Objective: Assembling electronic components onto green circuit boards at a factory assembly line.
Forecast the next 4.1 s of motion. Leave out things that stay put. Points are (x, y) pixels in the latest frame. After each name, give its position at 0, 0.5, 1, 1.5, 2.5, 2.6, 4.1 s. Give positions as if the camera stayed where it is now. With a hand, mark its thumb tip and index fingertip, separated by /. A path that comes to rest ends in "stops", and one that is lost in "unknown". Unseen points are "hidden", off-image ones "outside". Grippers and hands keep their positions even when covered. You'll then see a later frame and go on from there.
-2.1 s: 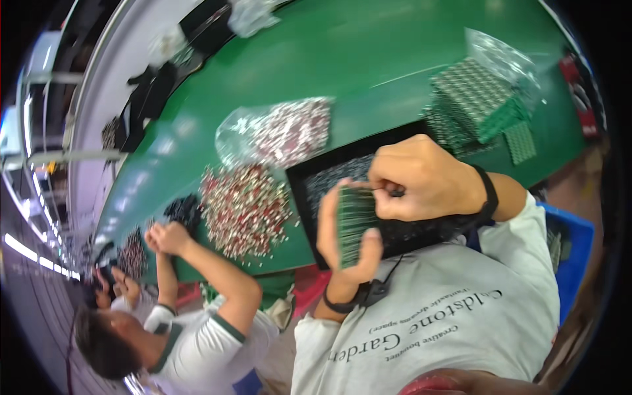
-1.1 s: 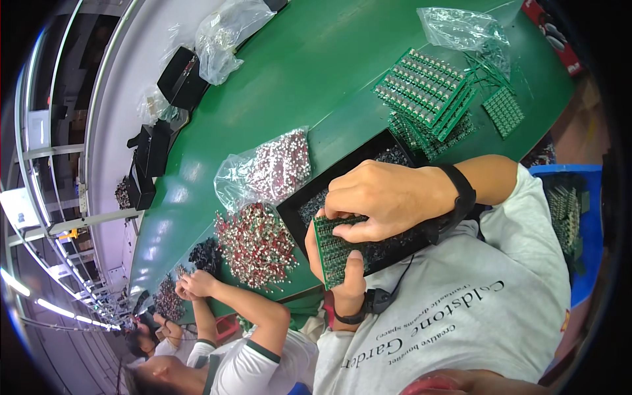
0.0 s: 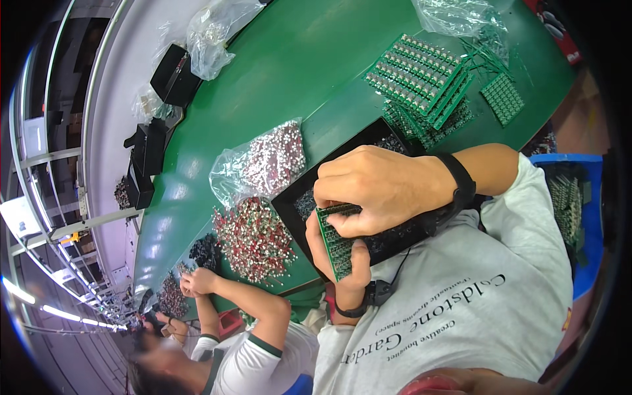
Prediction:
green circuit board panel: (343, 241) (333, 241) (326, 240) (333, 240) (330, 241) (330, 241) (319, 248)
left hand: (357, 246)/(315, 207) (350, 241)/(311, 207) (340, 242)/(306, 207) (353, 239)/(314, 205) (349, 238)/(305, 208) (351, 236)/(305, 207) (340, 253)/(288, 214)
right hand: (339, 213)/(341, 201) (340, 223)/(334, 210) (340, 221)/(336, 210) (343, 229)/(340, 217) (341, 231)/(343, 214) (341, 231)/(342, 214) (347, 225)/(347, 211)

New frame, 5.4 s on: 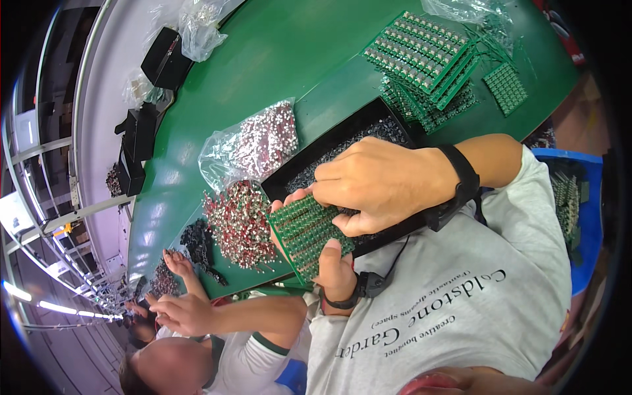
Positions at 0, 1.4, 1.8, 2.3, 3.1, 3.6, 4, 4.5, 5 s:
green circuit board panel: (310, 237) (308, 221) (294, 236) (298, 235) (299, 238) (309, 237) (309, 242) (306, 238) (314, 241)
left hand: (333, 242)/(273, 200) (305, 227)/(273, 190) (253, 279)/(261, 198) (286, 287)/(255, 202) (291, 292)/(254, 209) (318, 293)/(262, 210) (325, 296)/(264, 211) (300, 296)/(265, 206) (327, 299)/(271, 208)
right hand: (342, 213)/(344, 197) (339, 212)/(338, 199) (341, 225)/(334, 213) (337, 230)/(328, 218) (337, 229)/(323, 221) (342, 234)/(329, 224) (343, 229)/(340, 224) (338, 230)/(328, 224) (343, 231)/(342, 224)

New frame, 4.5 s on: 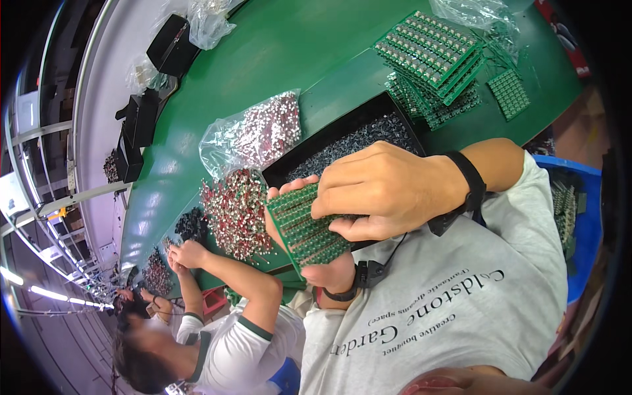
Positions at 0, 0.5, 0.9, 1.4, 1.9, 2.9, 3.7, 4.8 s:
green circuit board panel: (307, 226) (315, 229) (311, 226) (314, 226) (322, 224) (323, 220) (322, 218) (339, 208)
left hand: (299, 285)/(267, 193) (327, 288)/(272, 195) (309, 294)/(269, 193) (321, 288)/(275, 191) (343, 272)/(285, 187) (327, 267)/(292, 187) (305, 263)/(291, 178) (289, 258)/(326, 197)
right hand: (339, 219)/(331, 212) (344, 220)/(345, 213) (338, 225)/(332, 213) (340, 221)/(336, 211) (341, 226)/(337, 220) (335, 234)/(327, 227) (346, 215)/(338, 205) (348, 227)/(333, 217)

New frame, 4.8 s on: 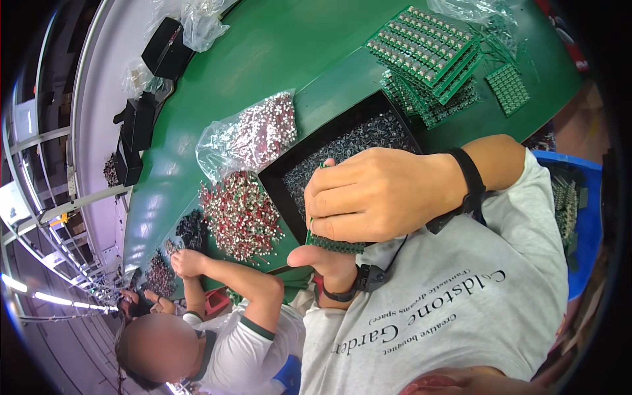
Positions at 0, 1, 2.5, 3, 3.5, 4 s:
green circuit board panel: (336, 209) (332, 208) (328, 209) (327, 209) (327, 207) (319, 208)
left hand: (287, 261)/(323, 199) (274, 248)/(319, 161) (282, 264)/(299, 173) (217, 269)/(225, 242) (227, 274)/(230, 250) (281, 268)/(289, 168)
right hand: (345, 229)/(330, 219) (347, 227)/(333, 217) (336, 222)/(336, 210) (340, 216)/(338, 205) (341, 212)/(341, 203) (343, 219)/(343, 206)

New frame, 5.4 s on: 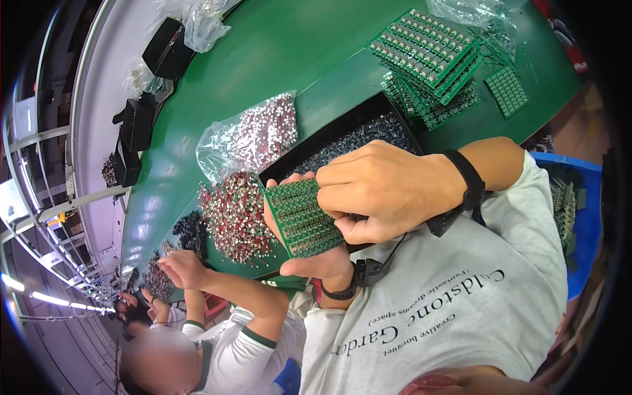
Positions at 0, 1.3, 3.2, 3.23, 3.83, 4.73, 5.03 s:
green circuit board panel: (304, 217) (307, 221) (296, 229) (294, 230) (289, 236) (300, 232) (304, 227)
left hand: (274, 289)/(269, 182) (282, 296)/(270, 186) (266, 303)/(251, 199) (266, 301)/(251, 199) (279, 311)/(242, 208) (288, 307)/(252, 200) (290, 300)/(254, 193)
right hand: (346, 221)/(348, 208) (349, 225)/(352, 212) (347, 222)/(346, 212) (348, 231)/(347, 219) (353, 242)/(349, 229) (351, 246)/(351, 232) (350, 248)/(350, 233)

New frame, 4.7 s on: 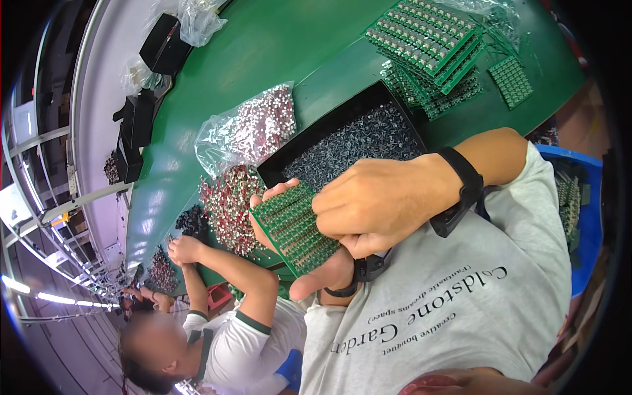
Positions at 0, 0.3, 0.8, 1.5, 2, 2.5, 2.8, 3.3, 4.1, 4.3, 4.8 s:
green circuit board panel: (296, 227) (299, 222) (301, 222) (304, 227) (304, 225) (304, 224) (307, 220) (308, 219) (314, 210) (307, 213) (289, 223)
left hand: (283, 304)/(248, 195) (283, 298)/(250, 187) (291, 294)/(243, 190) (365, 262)/(232, 202) (355, 265)/(248, 196) (359, 266)/(247, 197) (361, 249)/(251, 198) (357, 239)/(255, 193) (362, 230)/(265, 190) (356, 230)/(260, 193) (339, 250)/(237, 211)
right hand: (350, 240)/(349, 226) (348, 242)/(348, 227) (349, 243)/(343, 228) (359, 247)/(353, 232) (352, 247)/(350, 232) (353, 252)/(346, 235) (352, 242)/(350, 228) (353, 244)/(349, 228) (355, 236)/(354, 220) (354, 239)/(353, 222) (351, 207)/(350, 192)

